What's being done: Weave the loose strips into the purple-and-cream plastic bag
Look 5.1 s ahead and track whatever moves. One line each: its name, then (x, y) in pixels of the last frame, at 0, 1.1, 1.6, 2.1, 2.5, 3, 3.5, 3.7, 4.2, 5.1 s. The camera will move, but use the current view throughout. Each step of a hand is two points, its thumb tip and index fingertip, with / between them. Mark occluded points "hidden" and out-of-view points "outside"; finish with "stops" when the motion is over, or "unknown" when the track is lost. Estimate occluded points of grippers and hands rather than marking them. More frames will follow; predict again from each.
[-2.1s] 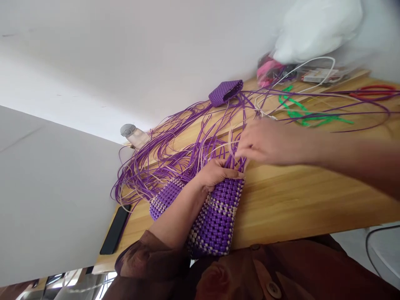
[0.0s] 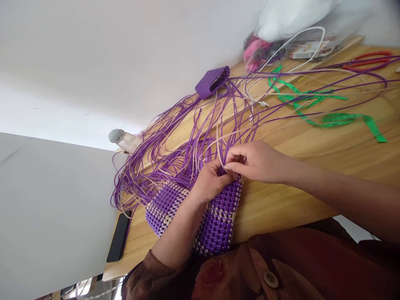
left hand: (240, 177)/(237, 171) (242, 180)/(241, 174) (250, 186)/(241, 179) (247, 182)/(239, 180) (252, 185)/(241, 181) (249, 184)/(240, 181) (252, 186)/(240, 182) (250, 186)/(240, 182) (244, 181)/(235, 179) (244, 185)/(240, 185)
right hand: (228, 166)/(231, 170) (219, 175)/(226, 181) (245, 177)/(238, 175) (248, 178)/(251, 183) (248, 179)/(253, 183) (252, 186)/(252, 186) (250, 183)/(250, 179) (252, 195)/(252, 193) (245, 197)/(251, 205) (247, 196)/(250, 203)

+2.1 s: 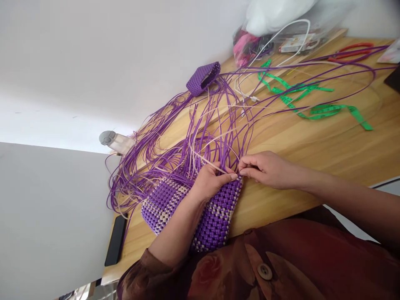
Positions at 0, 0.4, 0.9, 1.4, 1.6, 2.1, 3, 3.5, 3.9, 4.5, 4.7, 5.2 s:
left hand: (240, 176)/(233, 175) (245, 179)/(234, 176) (242, 178)/(234, 176) (245, 180)/(234, 177) (243, 180)/(233, 176) (237, 175)/(229, 174) (237, 180)/(233, 180) (235, 178)/(233, 179) (237, 179)/(234, 181) (230, 184)/(229, 178) (235, 179)/(230, 173) (240, 176)/(235, 169)
right hand: (241, 172)/(244, 177) (241, 173)/(247, 177) (245, 180)/(245, 180) (243, 177)/(243, 173) (245, 188)/(246, 187) (239, 191)/(245, 198) (239, 190)/(243, 196) (239, 171)/(233, 175) (249, 141)/(253, 145) (236, 166)/(232, 167) (226, 168)/(225, 169) (235, 156)/(232, 153)

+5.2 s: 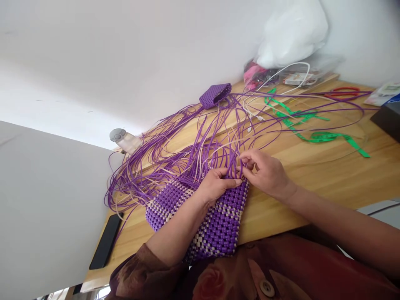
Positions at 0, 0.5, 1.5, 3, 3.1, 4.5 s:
left hand: (248, 184)/(242, 177) (247, 182)/(244, 179) (247, 185)/(241, 181) (244, 180)/(239, 184) (244, 180)/(239, 183) (250, 189)/(240, 188)
right hand: (242, 166)/(240, 162) (245, 174)/(250, 185) (249, 173)/(250, 179) (244, 187)/(252, 194) (245, 187)/(253, 195) (267, 191)/(260, 189)

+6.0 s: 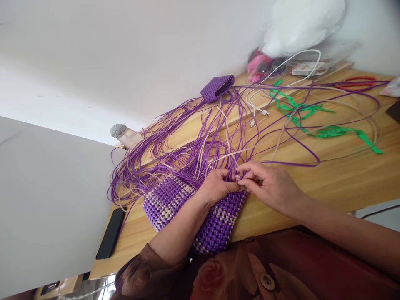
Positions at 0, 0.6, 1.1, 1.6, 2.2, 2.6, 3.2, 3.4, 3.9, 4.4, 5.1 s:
left hand: (250, 189)/(241, 185) (250, 186)/(239, 183) (247, 185)/(240, 184) (250, 187)/(240, 185) (247, 190)/(243, 180) (246, 185)/(241, 178) (243, 182)/(232, 182) (241, 182)/(233, 182) (241, 181)/(232, 181) stops
right hand: (242, 179)/(239, 177) (256, 86)/(251, 117) (238, 176)/(233, 176) outside/(236, 15) (228, 177)/(232, 181) (223, 174)/(225, 179) (241, 182)/(231, 171) (240, 182)/(229, 170) (246, 190)/(237, 191) (241, 210)/(235, 208) (238, 211)/(230, 211)

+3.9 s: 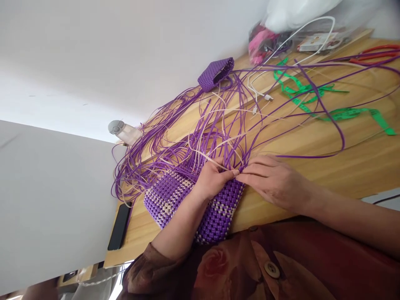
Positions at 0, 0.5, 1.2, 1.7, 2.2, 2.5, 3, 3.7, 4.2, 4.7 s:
left hand: (243, 172)/(234, 173) (239, 171)/(232, 171) (241, 170)/(233, 172) (244, 176)/(233, 173) (237, 179)/(235, 176) (239, 182)/(235, 176) (240, 177)/(233, 174) (241, 176)/(233, 175) (243, 177)/(234, 175) (243, 180)/(233, 176)
right hand: (249, 182)/(240, 182) (244, 202)/(238, 200) (240, 203)/(232, 203) (235, 158)/(244, 161) (263, 130)/(280, 141) (231, 171)/(229, 169) (238, 160)/(239, 158) (240, 180)/(228, 173) (240, 179)/(227, 169) (237, 163)/(228, 165)

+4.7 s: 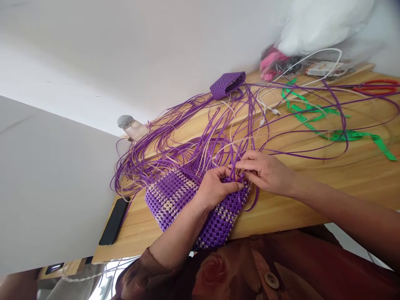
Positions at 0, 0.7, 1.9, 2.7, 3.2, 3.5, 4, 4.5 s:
left hand: (249, 186)/(238, 181) (249, 188)/(237, 178) (250, 185)/(241, 185) (248, 185)/(241, 188) (251, 189)/(244, 189) (251, 189)/(241, 190) stops
right hand: (244, 169)/(234, 171) (243, 169)/(245, 174) (251, 190)/(255, 200) (241, 212)/(240, 216) (245, 176)/(252, 181) unknown

